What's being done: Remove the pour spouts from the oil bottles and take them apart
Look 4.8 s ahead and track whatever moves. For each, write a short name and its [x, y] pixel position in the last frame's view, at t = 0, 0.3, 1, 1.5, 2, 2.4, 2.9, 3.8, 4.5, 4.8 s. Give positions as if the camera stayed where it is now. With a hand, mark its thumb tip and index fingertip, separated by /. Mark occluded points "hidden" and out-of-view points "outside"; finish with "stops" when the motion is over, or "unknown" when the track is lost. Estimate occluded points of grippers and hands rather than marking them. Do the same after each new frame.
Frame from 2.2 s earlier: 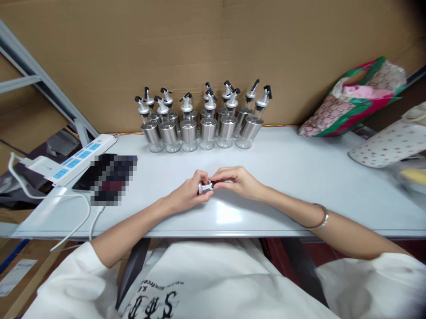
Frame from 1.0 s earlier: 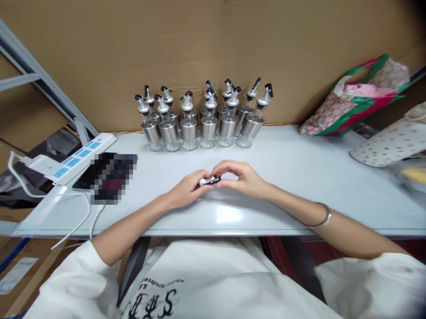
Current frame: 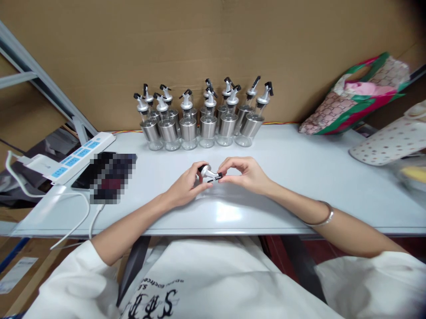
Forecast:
left hand: [212, 184]/[209, 167] [211, 184]/[206, 169] [211, 189]/[210, 171] [209, 179]/[208, 172] [211, 180]/[211, 173] [213, 188]/[213, 177] [214, 188]/[213, 177] [214, 187]/[213, 177] [205, 181]/[207, 171] [205, 177]/[201, 169]
right hand: [218, 182]/[220, 176] [218, 185]/[219, 177] [216, 189]/[222, 185] [217, 191]/[218, 179] [221, 188]/[221, 186] [223, 183]/[225, 187] [222, 183]/[226, 187] [221, 184]/[225, 188] [227, 174]/[225, 178] [222, 177]/[221, 179]

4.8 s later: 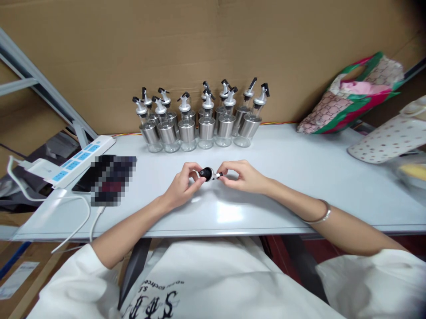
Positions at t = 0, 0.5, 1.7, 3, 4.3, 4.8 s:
silver and black pour spout: [208, 175] [210, 179] [211, 179] [230, 149] [282, 91] [240, 139]
glass oil bottle with steel sleeve: hidden hidden hidden [190, 125] [212, 136] [225, 187]
left hand: [204, 179]/[200, 170] [208, 183]/[209, 176] [210, 189]/[216, 182] [187, 106]/[190, 101] [232, 88]/[233, 65] [248, 167]/[228, 135]
right hand: [221, 178]/[220, 180] [216, 185]/[218, 180] [213, 194]/[212, 181] [230, 157]/[225, 152] [269, 123]/[291, 73] [241, 157]/[230, 139]

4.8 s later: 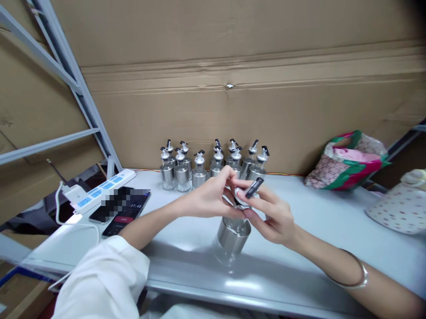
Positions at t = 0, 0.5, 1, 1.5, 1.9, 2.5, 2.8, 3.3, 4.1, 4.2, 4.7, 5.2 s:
silver and black pour spout: [245, 194] [241, 199] [238, 195] [233, 199] [233, 205] [214, 194] [198, 172] [198, 161] [201, 154] stops
glass oil bottle with steel sleeve: [233, 236] [226, 230] [226, 229] [226, 231] [225, 233] [211, 222] [199, 198] [197, 182] [201, 176] stops
silver and black pour spout: [263, 156] [263, 156] [263, 156] [263, 156] [263, 156] [263, 156] [263, 156] [263, 156] [263, 156] [263, 156] [263, 156] [254, 154]
left hand: [253, 219]/[235, 188] [233, 224]/[243, 211] [236, 217]/[237, 224] [225, 201]/[239, 217] [229, 201]/[238, 215] [213, 191]/[216, 202] [201, 177]/[205, 178] [200, 163]/[204, 156] [178, 177]/[164, 173] [180, 178]/[164, 175] [177, 172]/[171, 162] [178, 170]/[175, 159]
right hand: [247, 208]/[236, 195] [245, 211]/[240, 199] [245, 205]/[236, 198] [239, 216]/[231, 201] [235, 220]/[228, 209] [229, 222]/[219, 210] [222, 227]/[211, 220] [204, 206]/[194, 193] [212, 186]/[206, 171] [214, 190]/[205, 178] [234, 173]/[250, 150] [259, 153]/[249, 159]

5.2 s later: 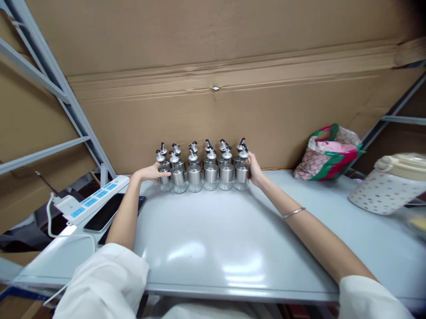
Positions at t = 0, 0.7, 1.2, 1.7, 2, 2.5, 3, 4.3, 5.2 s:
glass oil bottle with steel sleeve: [243, 175] [244, 176] [241, 191] [215, 223] [215, 226] [218, 233] [221, 236] [222, 233] [245, 175]
silver and black pour spout: [244, 152] [250, 153] [247, 166] [219, 196] [219, 200] [221, 205] [221, 200] [233, 213] [255, 152]
left hand: [173, 173]/[169, 163] [155, 151]/[147, 135] [218, 215]/[214, 194] [224, 235]/[221, 201] [226, 244]/[226, 210] [231, 252]/[232, 222] [233, 257]/[234, 230] [234, 257]/[236, 223] [227, 225]/[222, 207]
right hand: [249, 151]/[240, 158] [252, 154]/[260, 147] [242, 177]/[246, 174] [217, 207]/[213, 198] [210, 208]/[207, 200] [216, 213]/[213, 211] [225, 201]/[214, 208] [232, 231]/[223, 210] [250, 156]/[250, 154]

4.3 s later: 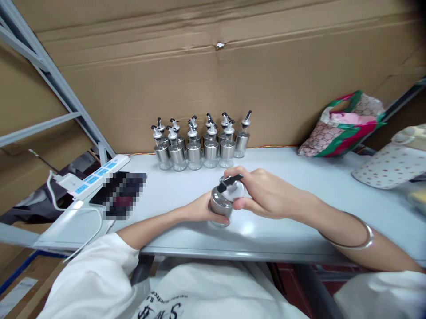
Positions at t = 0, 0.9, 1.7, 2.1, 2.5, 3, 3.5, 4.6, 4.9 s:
glass oil bottle with steel sleeve: [220, 205] [247, 150] stops
silver and black pour spout: [232, 186] [260, 124] [210, 192] [212, 202] [215, 207] [215, 211] [217, 224] [214, 204] [214, 204]
black spout lever: hidden hidden [207, 186] [214, 194] [217, 198] [227, 183] [232, 181] [228, 177] [228, 177]
small black spout tip: hidden hidden hidden hidden hidden [213, 200] [218, 215] [221, 197] [221, 199]
left hand: [231, 225]/[234, 196] [225, 198]/[222, 182] [227, 199]/[217, 203] [226, 216]/[215, 211] [228, 223]/[216, 220] [224, 221]/[218, 218] [224, 228]/[220, 225] [215, 217]/[211, 196] [215, 218]/[212, 196]
right hand: [231, 202]/[222, 184] [253, 129]/[253, 128] [214, 199]/[215, 196] [218, 209]/[221, 204] [216, 207]/[217, 198] [231, 182]/[233, 186] [240, 179]/[238, 183] [224, 199]/[219, 198] [223, 201]/[218, 201]

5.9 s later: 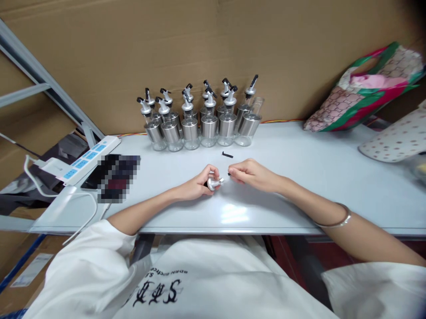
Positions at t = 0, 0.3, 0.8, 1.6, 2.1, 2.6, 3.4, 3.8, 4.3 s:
silver and black pour spout: [213, 183] [213, 183] [214, 182] [216, 180] [217, 174] [217, 182] [222, 174] [216, 177] [208, 164]
left hand: [213, 195]/[217, 178] [213, 194]/[218, 178] [213, 193]/[219, 178] [220, 191]/[221, 178] [222, 178]/[218, 180] [217, 169]/[214, 190] [221, 177]/[215, 181] [212, 183]/[206, 181] [201, 173]/[199, 168]
right hand: [226, 172]/[238, 183] [230, 169]/[226, 170] [236, 171]/[230, 175] [237, 172]/[230, 176] [233, 173]/[226, 171] [224, 182]/[220, 179] [223, 179]/[222, 177] [217, 178]/[223, 184] [205, 159]/[214, 172]

